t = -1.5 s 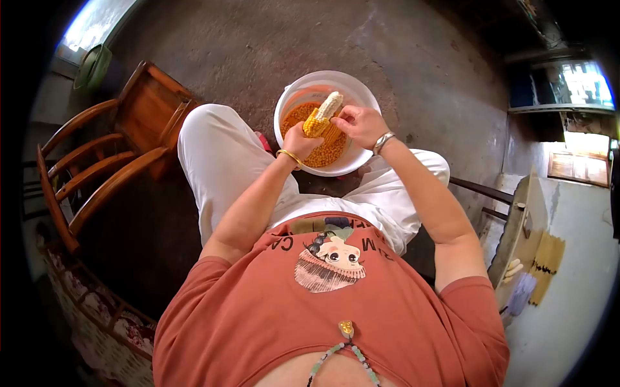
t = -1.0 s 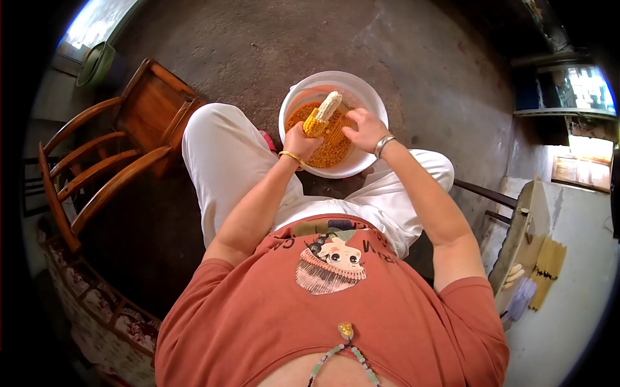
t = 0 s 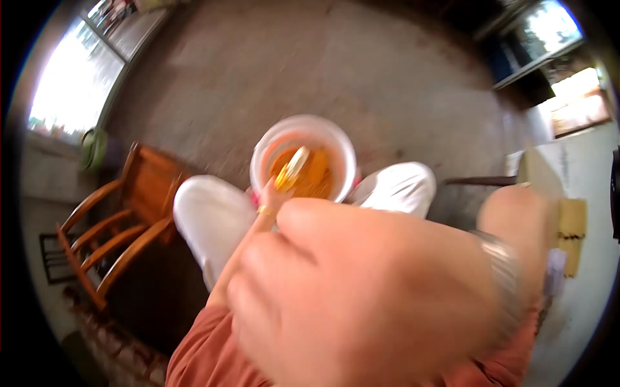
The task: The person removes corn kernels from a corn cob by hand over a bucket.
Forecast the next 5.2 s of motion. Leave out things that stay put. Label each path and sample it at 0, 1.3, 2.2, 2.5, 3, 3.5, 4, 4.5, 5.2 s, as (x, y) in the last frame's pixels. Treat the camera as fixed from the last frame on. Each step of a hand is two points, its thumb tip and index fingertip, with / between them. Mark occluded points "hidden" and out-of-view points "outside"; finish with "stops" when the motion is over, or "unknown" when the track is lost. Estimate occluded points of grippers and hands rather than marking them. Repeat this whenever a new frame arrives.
partly shelled corn cob: (292, 169) (299, 177) (301, 177) (301, 179) (298, 176) (304, 180) (299, 175) (297, 172) (294, 172)
left hand: (293, 187)/(283, 180) (302, 199)/(293, 191) (301, 199)/(294, 192) (301, 198)/(290, 192) (301, 197)/(292, 191) (300, 199)/(290, 193) (300, 191)/(290, 187) stops
right hand: (301, 300)/(305, 295) (294, 171)/(297, 174) (301, 172)/(299, 174) (295, 171)/(297, 173) (296, 171)/(294, 173) (297, 172)/(299, 175) (298, 174)/(297, 174) (299, 168)/(295, 168) (294, 169)/(293, 170)

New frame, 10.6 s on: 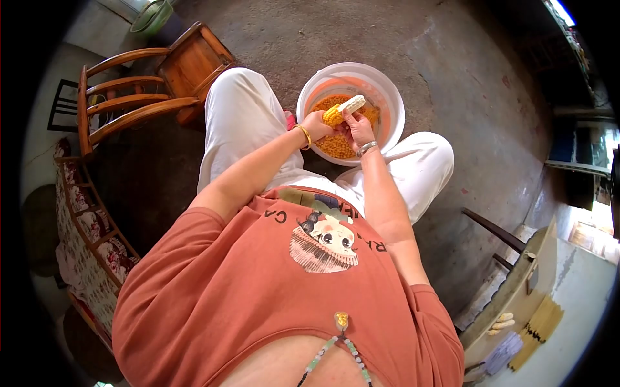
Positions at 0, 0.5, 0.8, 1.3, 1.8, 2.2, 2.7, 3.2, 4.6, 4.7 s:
left hand: (339, 133)/(333, 126) (339, 132)/(334, 128) (338, 136)/(331, 124) (339, 132)/(334, 124) (334, 130)/(334, 128) (335, 133)/(333, 131) (334, 137)/(330, 135) (336, 135)/(332, 135) (335, 140)/(337, 141) (334, 142)/(336, 143)
right hand: (345, 109)/(342, 109) (346, 111)/(341, 109) (342, 113)/(342, 113) (347, 110)/(343, 108) (342, 110)/(339, 109) (347, 107)/(341, 110) (340, 109)/(334, 116) (347, 107)/(337, 116) (353, 120)/(340, 117) (349, 120)/(341, 117)

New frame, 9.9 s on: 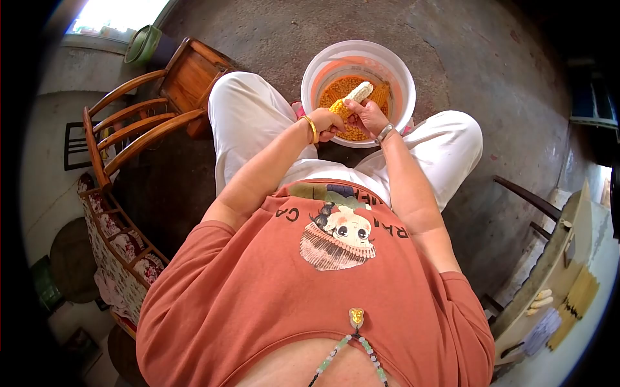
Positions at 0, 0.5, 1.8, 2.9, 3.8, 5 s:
left hand: (344, 127)/(337, 124) (343, 125)/(340, 121) (346, 126)/(341, 124) (348, 114)/(344, 116) (344, 121)/(336, 114) (340, 120)/(333, 109)

